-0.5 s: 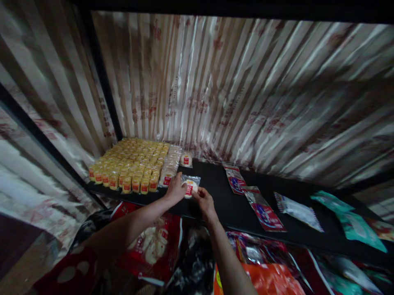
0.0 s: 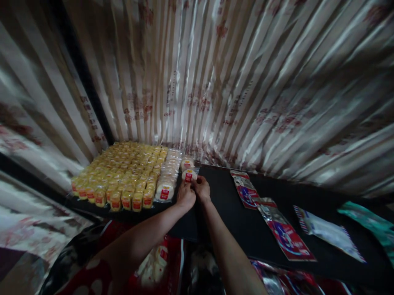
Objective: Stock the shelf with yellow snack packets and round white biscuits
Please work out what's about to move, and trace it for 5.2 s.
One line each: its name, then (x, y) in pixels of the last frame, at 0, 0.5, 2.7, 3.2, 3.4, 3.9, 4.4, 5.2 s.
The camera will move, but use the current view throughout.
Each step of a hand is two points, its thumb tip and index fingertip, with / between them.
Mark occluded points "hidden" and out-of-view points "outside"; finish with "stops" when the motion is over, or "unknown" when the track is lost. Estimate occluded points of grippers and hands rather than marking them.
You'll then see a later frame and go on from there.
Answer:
wrapped round white biscuit: hidden hidden hidden hidden hidden (151, 250) (172, 232) (192, 189)

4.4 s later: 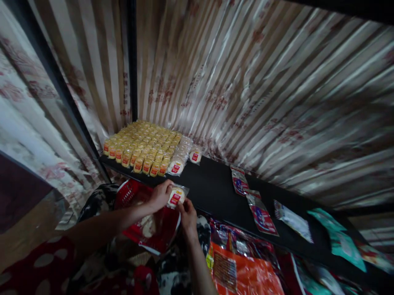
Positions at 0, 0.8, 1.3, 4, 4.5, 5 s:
wrapped round white biscuit: (177, 197) (199, 171) (195, 160) stops
left hand: (170, 187)/(174, 187) (197, 181)/(198, 173) (195, 170)/(195, 165) unknown
right hand: (179, 202)/(180, 198) (201, 175)/(201, 174) (198, 164)/(199, 162) unknown

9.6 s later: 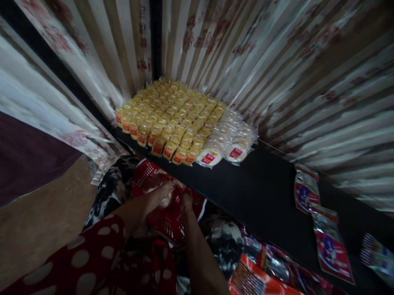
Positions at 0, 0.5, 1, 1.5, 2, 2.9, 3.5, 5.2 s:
wrapped round white biscuit: hidden hidden (171, 194) (173, 204) (212, 200) (238, 158) (237, 154) (234, 156)
right hand: (182, 188)/(183, 185) (182, 190)/(180, 190) (174, 199)/(177, 196) (179, 212)/(182, 204) (222, 212)/(220, 202) (244, 165)/(243, 163) (243, 161)/(245, 159) (167, 199)/(164, 202)

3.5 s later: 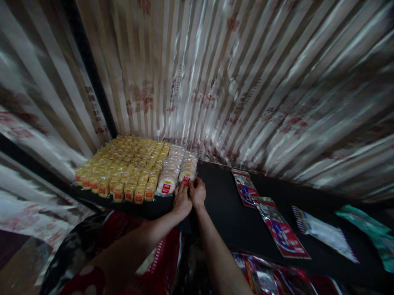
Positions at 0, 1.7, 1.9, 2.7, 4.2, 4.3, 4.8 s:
wrapped round white biscuit: hidden hidden hidden (142, 263) (170, 228) (171, 227) (187, 196)
right hand: (191, 181)/(194, 179) (141, 252)/(138, 258) (140, 251)/(137, 258) (147, 249)/(146, 253) (173, 234)/(174, 224) (174, 232)/(175, 223) (190, 199)/(191, 198)

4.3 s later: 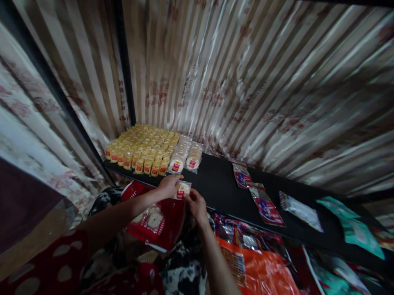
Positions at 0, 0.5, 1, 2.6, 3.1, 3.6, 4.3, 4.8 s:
wrapped round white biscuit: (182, 191) (194, 173) (194, 166) stops
wrapped round white biscuit: hidden hidden hidden hidden hidden (155, 219) (162, 207) (174, 197)
left hand: (178, 184)/(184, 178) (187, 187)/(193, 177) (191, 183)/(194, 171) unknown
right hand: (184, 194)/(185, 190) (196, 177)/(197, 176) (196, 169)/(198, 167) unknown

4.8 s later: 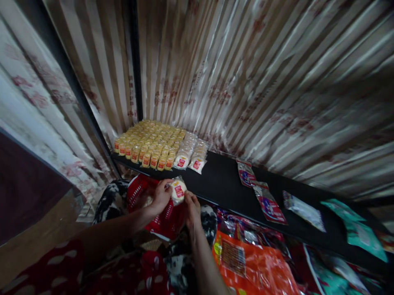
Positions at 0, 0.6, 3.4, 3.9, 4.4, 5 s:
wrapped round white biscuit: (178, 191) (194, 181) (197, 167) stops
left hand: (170, 188)/(173, 183) (188, 177)/(194, 174) unknown
right hand: (187, 193)/(186, 193) (198, 183)/(198, 181) unknown

